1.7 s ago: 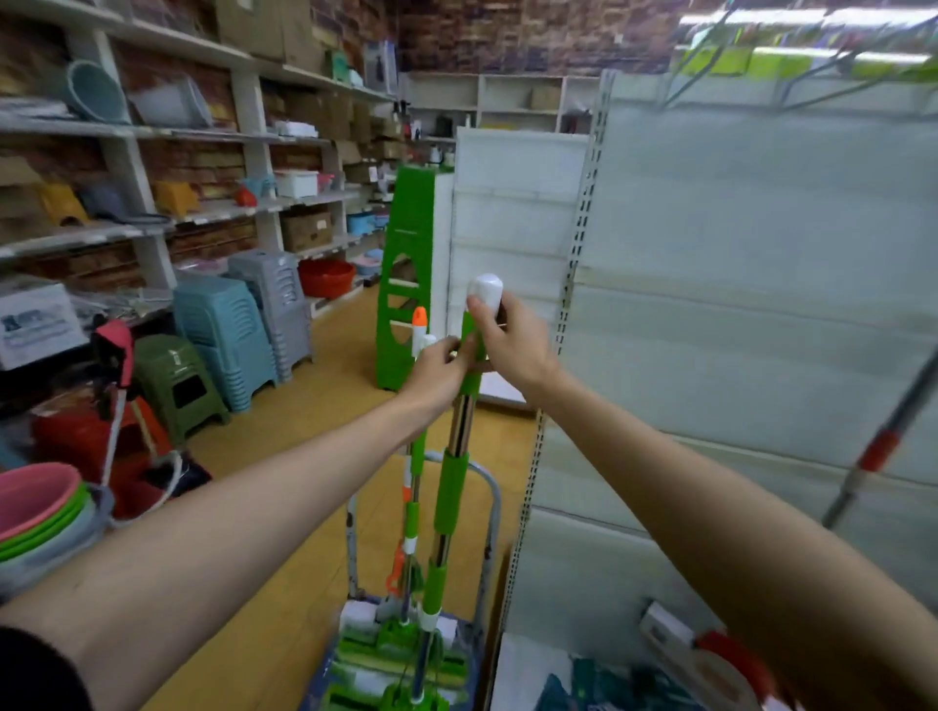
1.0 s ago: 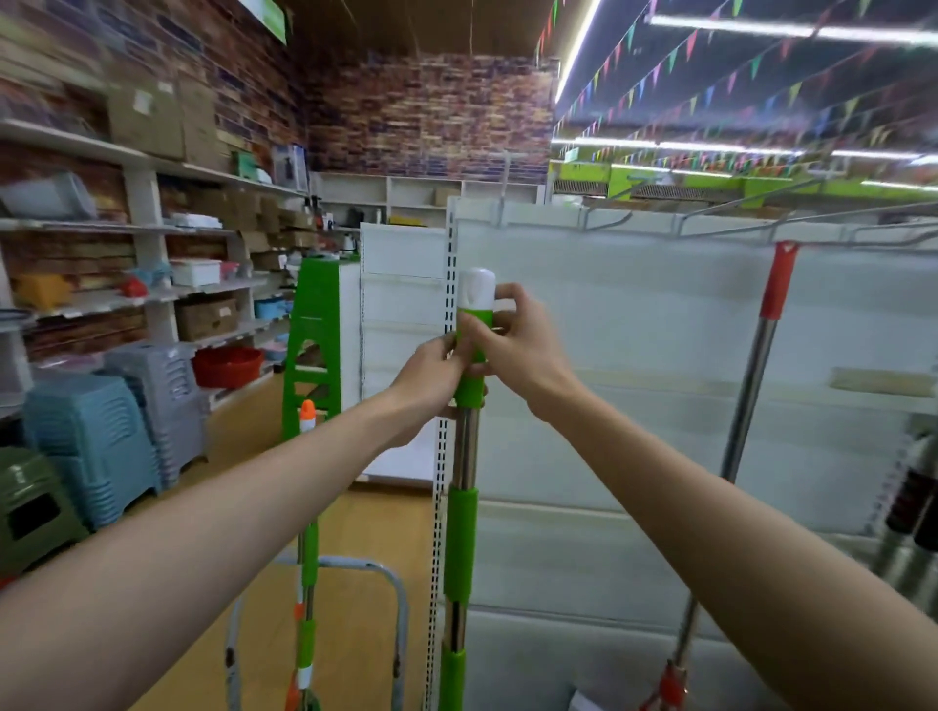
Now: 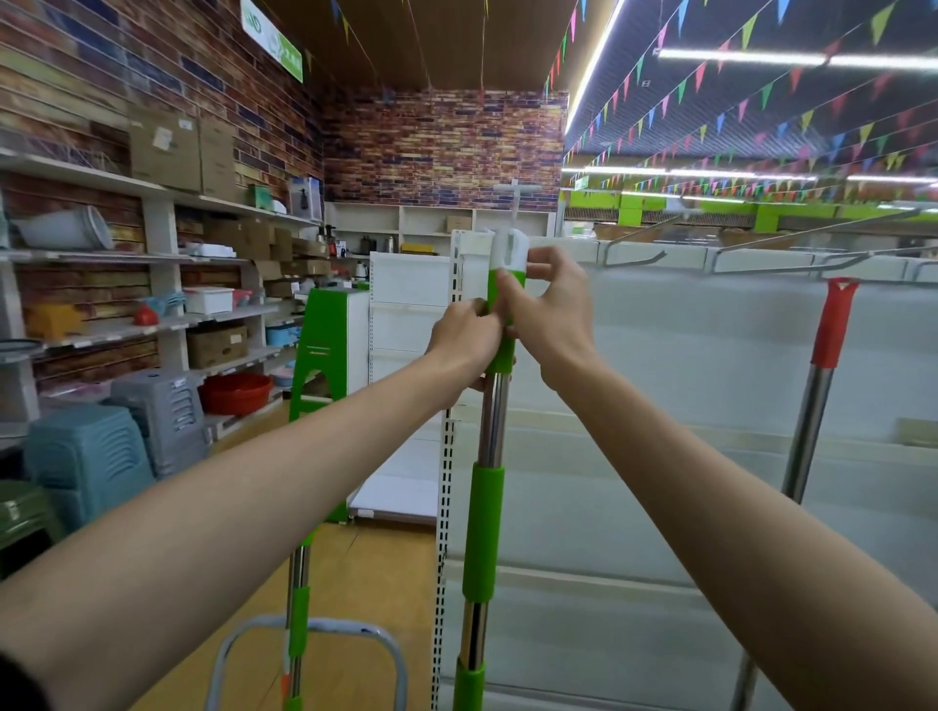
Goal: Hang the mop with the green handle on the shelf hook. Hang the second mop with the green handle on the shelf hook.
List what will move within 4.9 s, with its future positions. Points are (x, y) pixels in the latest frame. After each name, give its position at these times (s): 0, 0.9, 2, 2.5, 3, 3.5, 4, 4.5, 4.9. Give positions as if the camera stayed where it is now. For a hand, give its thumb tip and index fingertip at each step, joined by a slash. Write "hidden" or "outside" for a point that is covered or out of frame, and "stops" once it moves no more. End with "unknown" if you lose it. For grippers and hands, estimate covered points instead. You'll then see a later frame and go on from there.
green-handled sponge mop: (481, 550) (490, 479) (478, 526) stops
green-handled sponge mop: (298, 623) (298, 623) (298, 623) (298, 623) (298, 623) (289, 632) (254, 635) (281, 613) (387, 592)
left hand: (501, 299)/(509, 330) (504, 299)/(514, 314) (298, 435)/(306, 448) (209, 501)/(220, 496) (288, 523)/(285, 516) (293, 521)/(293, 530) (265, 488)/(280, 512) (309, 406)/(331, 435) (414, 357)/(437, 393)
right hand: (498, 266)/(516, 259) (501, 277)/(516, 287) (410, 413)/(412, 414) (291, 485)/(300, 478) (296, 502)/(319, 488) (289, 503)/(300, 514) (251, 470)/(259, 478) (303, 364)/(306, 388) (403, 329)/(428, 331)

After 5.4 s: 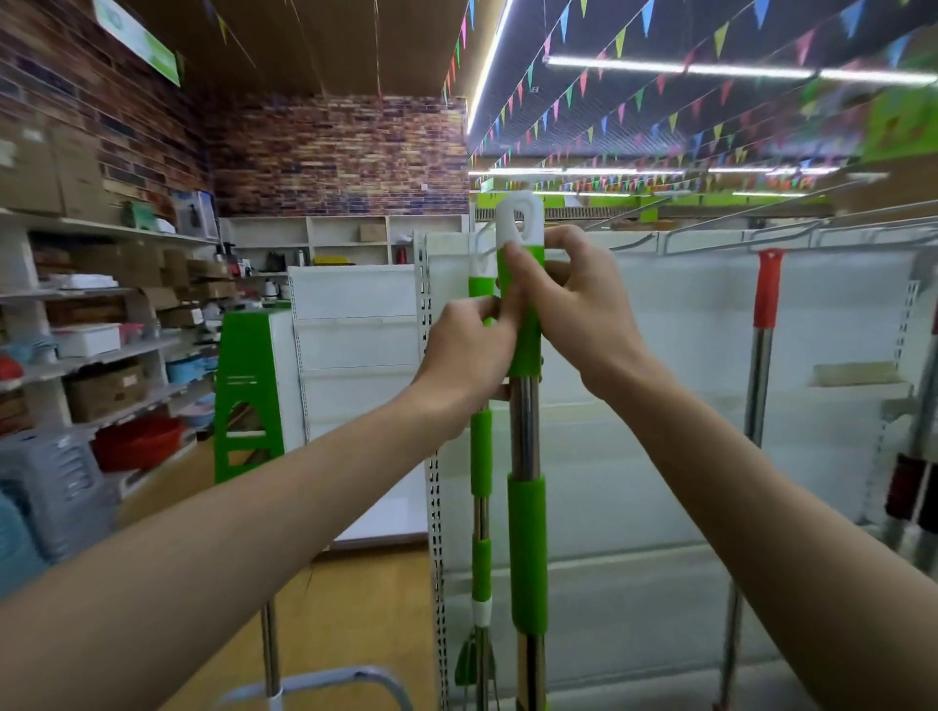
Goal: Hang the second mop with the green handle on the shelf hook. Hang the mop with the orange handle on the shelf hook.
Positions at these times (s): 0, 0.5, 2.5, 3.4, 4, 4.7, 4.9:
green-handled sponge mop: (528, 564) (516, 538) (488, 482) (481, 511) stops
orange-tipped steel mop: (270, 652) (270, 652) (270, 652) (270, 652) (270, 652) (259, 661) (242, 702)
left hand: (524, 281)/(530, 330) (520, 288)/(518, 336) (486, 336)/(484, 363) (237, 492)/(243, 493) (244, 525)/(237, 528) (254, 534)/(265, 544) (237, 565)/(247, 574)
right hand: (508, 246)/(516, 253) (502, 260)/(503, 265) (477, 313)/(493, 314) (294, 457)/(300, 459) (258, 509)/(275, 502) (233, 520)/(252, 528) (210, 550)/(235, 553)

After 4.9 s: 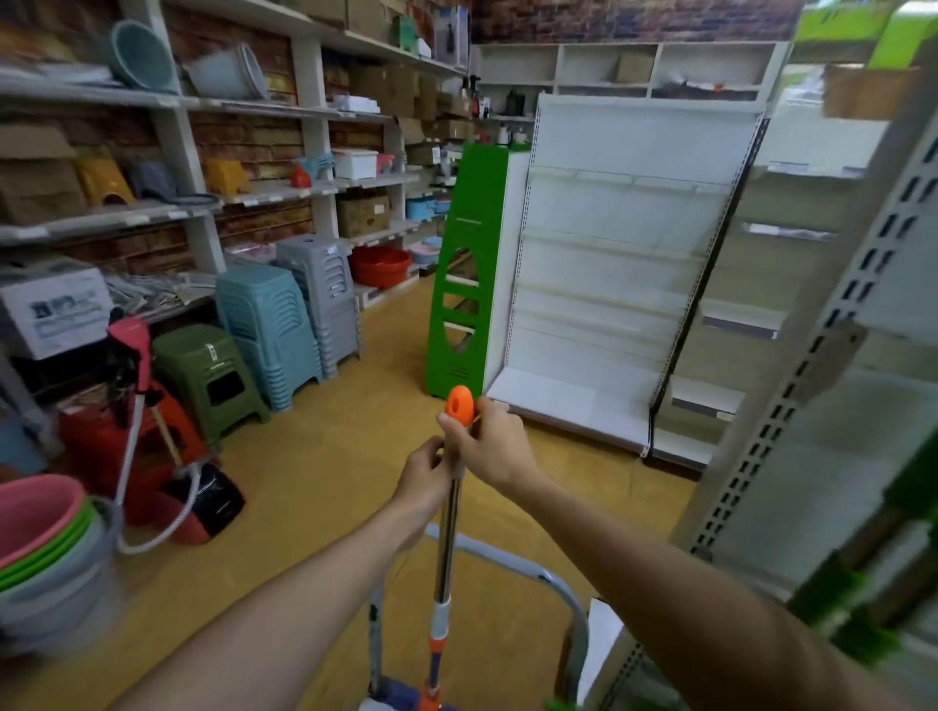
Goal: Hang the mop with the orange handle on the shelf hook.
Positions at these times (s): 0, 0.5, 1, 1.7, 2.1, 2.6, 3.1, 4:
orange-tipped steel mop: (443, 579) outside outside hidden hidden hidden hidden hidden
left hand: (461, 439)/(468, 450) (629, 524)/(634, 529) unknown
right hand: (438, 413)/(462, 425) (602, 403)/(611, 449) unknown

